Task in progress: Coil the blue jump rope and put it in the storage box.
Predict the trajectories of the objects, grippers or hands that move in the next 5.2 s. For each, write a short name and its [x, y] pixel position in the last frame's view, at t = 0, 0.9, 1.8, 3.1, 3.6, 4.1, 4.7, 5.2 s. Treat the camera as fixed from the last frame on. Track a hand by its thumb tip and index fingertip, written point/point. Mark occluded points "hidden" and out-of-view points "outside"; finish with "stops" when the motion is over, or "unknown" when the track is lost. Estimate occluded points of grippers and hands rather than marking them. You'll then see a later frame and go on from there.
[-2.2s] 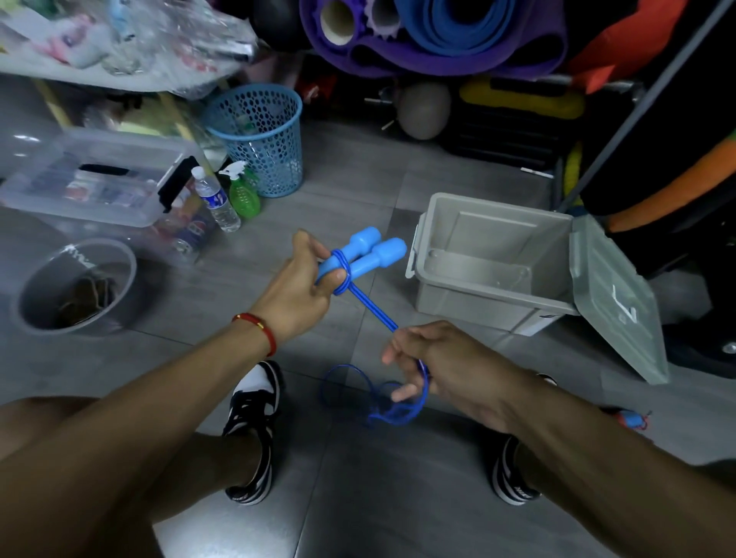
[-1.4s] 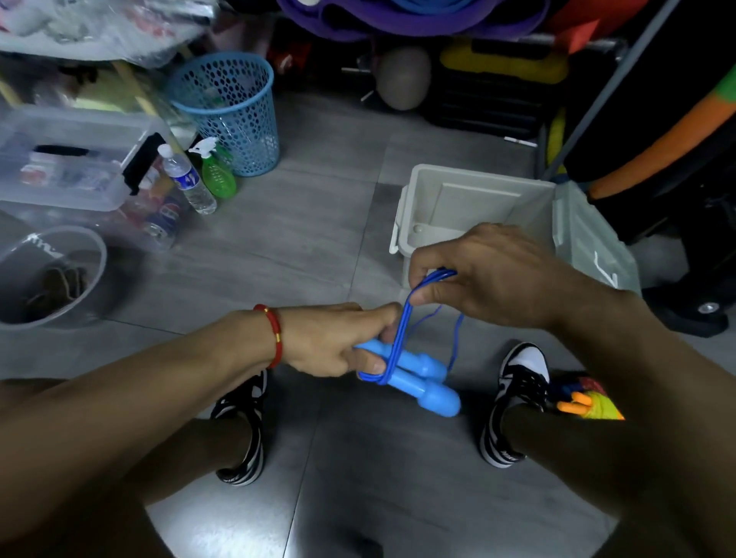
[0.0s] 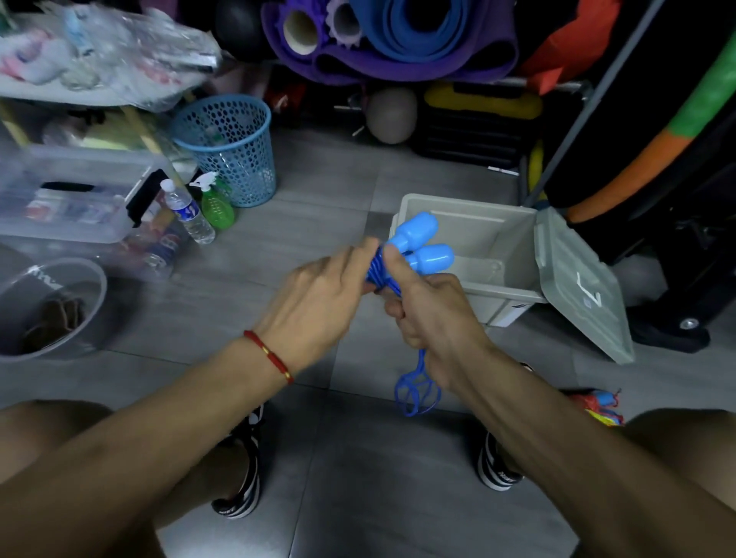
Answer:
blue jump rope: [389, 262] [344, 247] [341, 250] [401, 339] [378, 264] [364, 286] [398, 330] [396, 296]
left hand: [370, 279]/[372, 246] [358, 273]/[353, 256] [354, 263]/[351, 255] [403, 361]/[404, 316] [371, 280]/[376, 256] [360, 298]/[353, 273] [409, 346]/[400, 320] [392, 319]/[395, 285]
right hand: [386, 248]/[382, 290] [380, 272]/[376, 312] [390, 280]/[398, 288] [414, 312]/[412, 297] [394, 290]/[386, 309] [379, 314]/[387, 305] [396, 309]/[416, 302] [419, 303]/[420, 293]

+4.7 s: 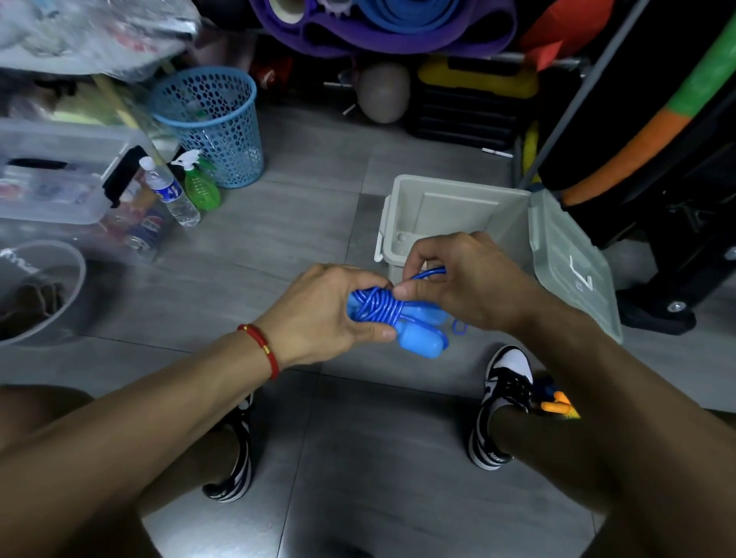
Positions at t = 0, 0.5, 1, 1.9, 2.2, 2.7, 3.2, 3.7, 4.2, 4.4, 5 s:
blue jump rope: [391, 313] [390, 277] [350, 238] [366, 259] [347, 239] [378, 285] [400, 339] [370, 245] [365, 253] [388, 245] [374, 238]
left hand: [402, 330]/[393, 303] [385, 301]/[388, 266] [359, 251]/[338, 219] [377, 271]/[385, 267] [365, 255]/[350, 241] [387, 303]/[379, 270] [405, 363]/[399, 332] [378, 279]/[377, 245] [367, 281]/[361, 243] [372, 273]/[368, 216] [377, 264]/[378, 256]
right hand: [389, 292]/[409, 285] [413, 285]/[414, 275] [376, 272]/[362, 297] [381, 258]/[379, 291] [387, 270]/[373, 295] [397, 296]/[409, 279] [414, 309]/[412, 296] [392, 285]/[384, 299] [383, 288]/[367, 305] [389, 239]/[390, 283] [375, 233]/[396, 279]

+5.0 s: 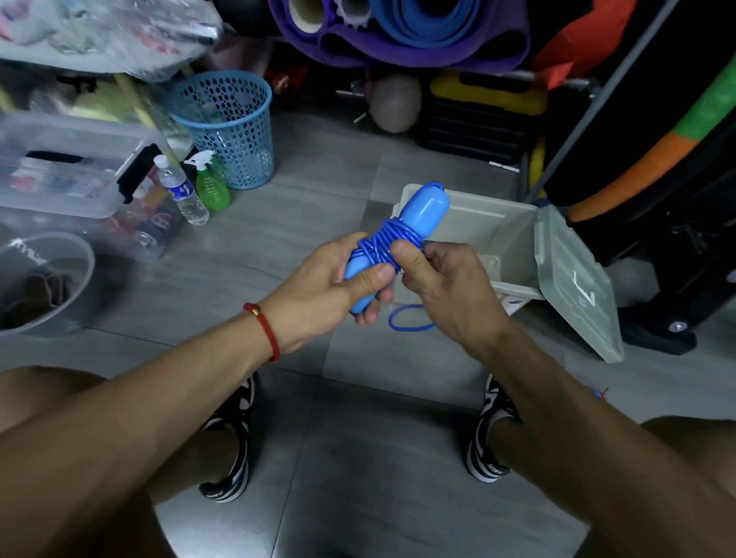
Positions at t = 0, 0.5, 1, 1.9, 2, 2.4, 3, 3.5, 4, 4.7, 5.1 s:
blue jump rope: [389, 244] [392, 241] [394, 235] [384, 258] [388, 255] [412, 241] [403, 253] [396, 237] [386, 258] [373, 252] [382, 262]
left hand: [391, 269]/[391, 262] [386, 270]/[384, 249] [381, 262]/[372, 221] [378, 273]/[367, 245] [379, 275]/[362, 246] [394, 256]/[389, 241] [391, 279]/[394, 264] [393, 257]/[393, 250] [388, 271]/[376, 239] [383, 254]/[381, 236] [383, 235]/[394, 229]
right hand: [391, 239]/[409, 285] [412, 232]/[400, 295] [393, 238]/[397, 271] [385, 276]/[393, 304] [381, 258]/[388, 294] [413, 239]/[400, 264] [400, 262]/[395, 297] [401, 243]/[389, 279] [398, 282]/[403, 297] [403, 269]/[389, 261] [397, 235]/[408, 260]

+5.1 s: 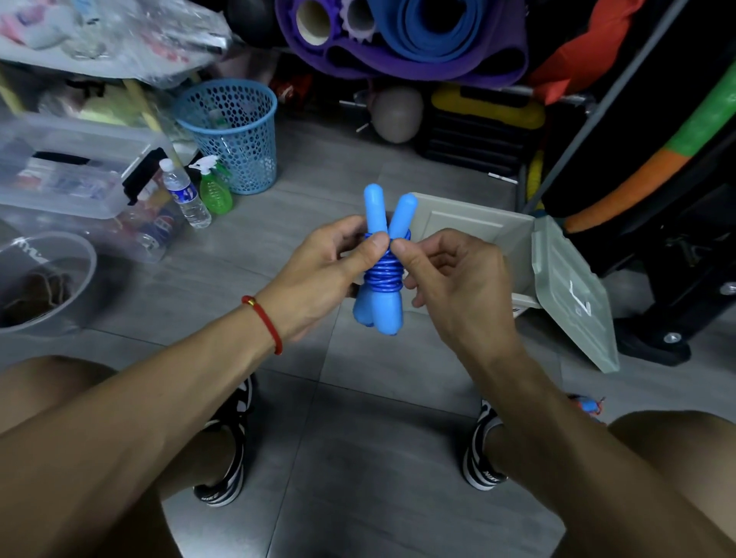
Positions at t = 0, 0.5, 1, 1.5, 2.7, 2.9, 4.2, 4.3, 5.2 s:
blue jump rope: [384, 265] [370, 256] [367, 260] [356, 276] [343, 316] [344, 318] [345, 326] [345, 326] [348, 313]
left hand: [385, 239]/[396, 233] [374, 236]/[388, 222] [373, 251]/[391, 233] [369, 273]/[393, 238] [356, 311]/[365, 262] [357, 310]/[366, 255] [363, 311]/[354, 306] [365, 311]/[356, 303] [360, 312]/[358, 296]
right hand: [399, 239]/[409, 263] [399, 248]/[400, 244] [381, 258]/[385, 239] [369, 276]/[381, 268] [365, 311]/[364, 300] [367, 313]/[370, 304] [368, 317]/[373, 305] [371, 315]/[374, 302] [374, 306]/[380, 295]

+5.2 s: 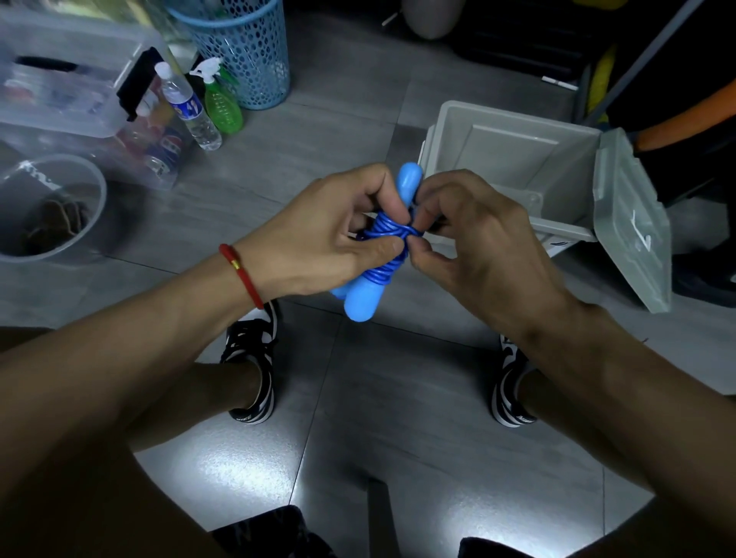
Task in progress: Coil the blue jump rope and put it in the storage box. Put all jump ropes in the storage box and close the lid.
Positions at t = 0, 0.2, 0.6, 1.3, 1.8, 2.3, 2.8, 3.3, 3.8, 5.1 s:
blue jump rope: [383, 245] [385, 246] [382, 244] [391, 264] [391, 254] [389, 242] [406, 206] [436, 183] [530, 129] [443, 190]
left hand: [397, 243]/[396, 223] [401, 238]/[399, 219] [406, 229]/[392, 217] [424, 246]/[412, 229] [420, 235]/[406, 219] [425, 232]/[403, 197] [447, 232]/[430, 204] [496, 209]/[488, 177] [564, 161]/[580, 91] [458, 180]/[441, 127]
right hand: [415, 236]/[422, 223] [419, 234]/[423, 221] [417, 232]/[413, 222] [419, 246]/[432, 231] [430, 230]/[431, 215] [421, 234]/[434, 224] [452, 222]/[458, 223] [503, 193]/[518, 190] [619, 120]/[636, 111] [458, 180]/[466, 169]

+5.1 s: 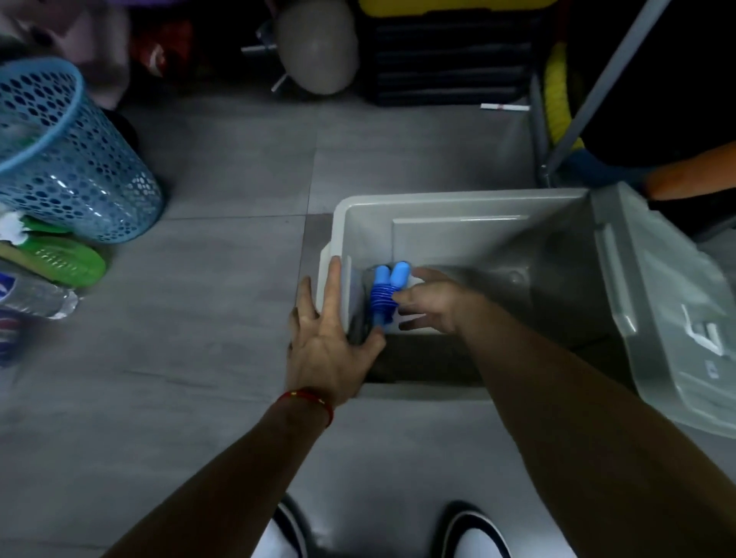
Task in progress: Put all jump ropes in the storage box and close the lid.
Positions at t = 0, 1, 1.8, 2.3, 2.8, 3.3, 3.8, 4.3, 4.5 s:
bunch of orange and pink jump ropes: hidden outside outside [592, 482] [443, 280] [434, 302] [437, 312] [461, 309] [461, 309]
left hand: [381, 329]/[329, 259] outside outside [576, 539]/[559, 487] [438, 289]/[419, 294] [434, 298]/[406, 260] [425, 304]/[398, 283] [486, 343]/[474, 340] [514, 396]/[477, 376]
right hand: [392, 302]/[403, 273] outside outside [560, 529]/[685, 379] [440, 285]/[475, 280] [460, 294]/[467, 270] [464, 326]/[458, 294] [523, 344]/[508, 320] [683, 557]/[688, 538]

